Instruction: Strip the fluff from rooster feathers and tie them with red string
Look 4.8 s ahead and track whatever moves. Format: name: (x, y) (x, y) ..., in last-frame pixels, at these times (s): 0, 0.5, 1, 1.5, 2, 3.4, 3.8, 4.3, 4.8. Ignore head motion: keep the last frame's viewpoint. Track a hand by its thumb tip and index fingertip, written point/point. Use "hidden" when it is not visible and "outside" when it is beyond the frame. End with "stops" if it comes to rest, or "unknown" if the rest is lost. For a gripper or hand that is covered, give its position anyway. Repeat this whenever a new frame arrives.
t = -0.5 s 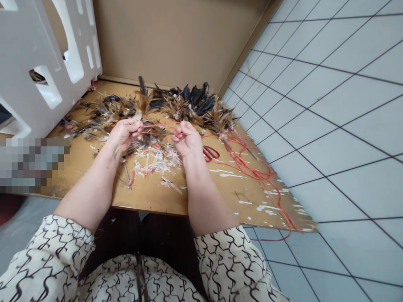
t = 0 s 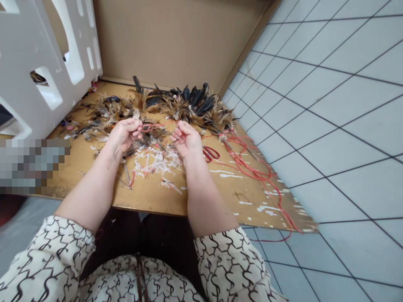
small bunch of brown and black feathers: (140, 102) (138, 100) (128, 98) (127, 98) (127, 98) (156, 112) (149, 106) (136, 96) (151, 106)
short piece of red string: (157, 126) (162, 122) (167, 120) (167, 120) (155, 129) (156, 138) (157, 134) (155, 129) (157, 143)
left hand: (143, 123)/(140, 125) (142, 123)/(139, 124) (133, 120)/(132, 119) (130, 120)/(131, 119) (131, 120)/(131, 118) (154, 130)/(150, 132) (152, 126)/(149, 129) (140, 119)/(139, 121) (152, 126)/(148, 130)
right hand: (173, 117)/(180, 127) (191, 113)/(193, 124) (204, 111)/(202, 124) (205, 114)/(205, 123) (179, 118)/(186, 126) (160, 141)/(162, 144) (161, 132)/(164, 135) (171, 136)/(171, 137) (153, 134)/(154, 137)

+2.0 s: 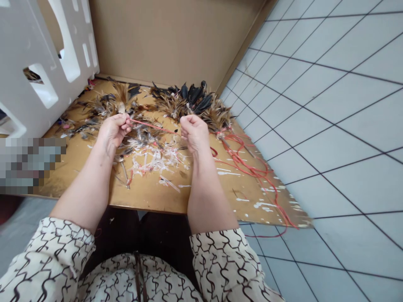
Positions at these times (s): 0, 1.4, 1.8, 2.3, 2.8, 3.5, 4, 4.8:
small bunch of brown and black feathers: (124, 96) (154, 110) (147, 104) (133, 94) (149, 104) (158, 112) (156, 111) (147, 105)
short piece of red string: (153, 127) (153, 136) (154, 132) (152, 128) (155, 141) (158, 134) (157, 131) (153, 126)
left hand: (129, 118)/(128, 116) (151, 128)/(148, 130) (149, 125)/(146, 127) (138, 118)/(136, 119) (150, 124)/(146, 129) (155, 134)/(154, 135) (152, 133)/(151, 134) (146, 127)/(144, 128)
right hand: (176, 116)/(183, 124) (158, 140)/(160, 143) (159, 130)/(162, 133) (169, 135)/(169, 135) (151, 132)/(152, 135) (156, 125)/(162, 128) (160, 122)/(164, 126) (196, 140)/(193, 141)

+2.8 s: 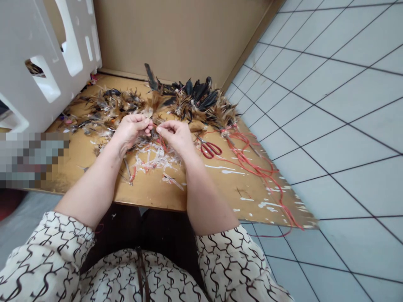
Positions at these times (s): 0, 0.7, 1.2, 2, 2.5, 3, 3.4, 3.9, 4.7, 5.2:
small bunch of brown and black feathers: (154, 99) (163, 107) (161, 106) (151, 101) (153, 102) (150, 101) (147, 98) (149, 97) (160, 106) (150, 100)
short piece of red string: (159, 138) (162, 130) (162, 128) (158, 123) (158, 124) (157, 121) (155, 120) (156, 120) (164, 130) (160, 123)
red-handled scissors: (207, 147) (207, 147) (207, 147) (207, 147) (208, 148) (203, 143) (195, 134) (186, 140) (192, 137) (194, 143)
left hand: (154, 121)/(150, 125) (159, 131)/(158, 132) (156, 129)/(155, 130) (150, 124)/(148, 124) (151, 126)/(149, 126) (150, 125)/(148, 124) (150, 122)/(147, 123) (152, 121)/(149, 123) (159, 127)/(155, 129) (153, 123)/(150, 124)
right hand: (155, 129)/(156, 132) (161, 121)/(166, 125) (165, 118)/(169, 122) (201, 137)/(198, 139) (205, 147)/(211, 147) unknown

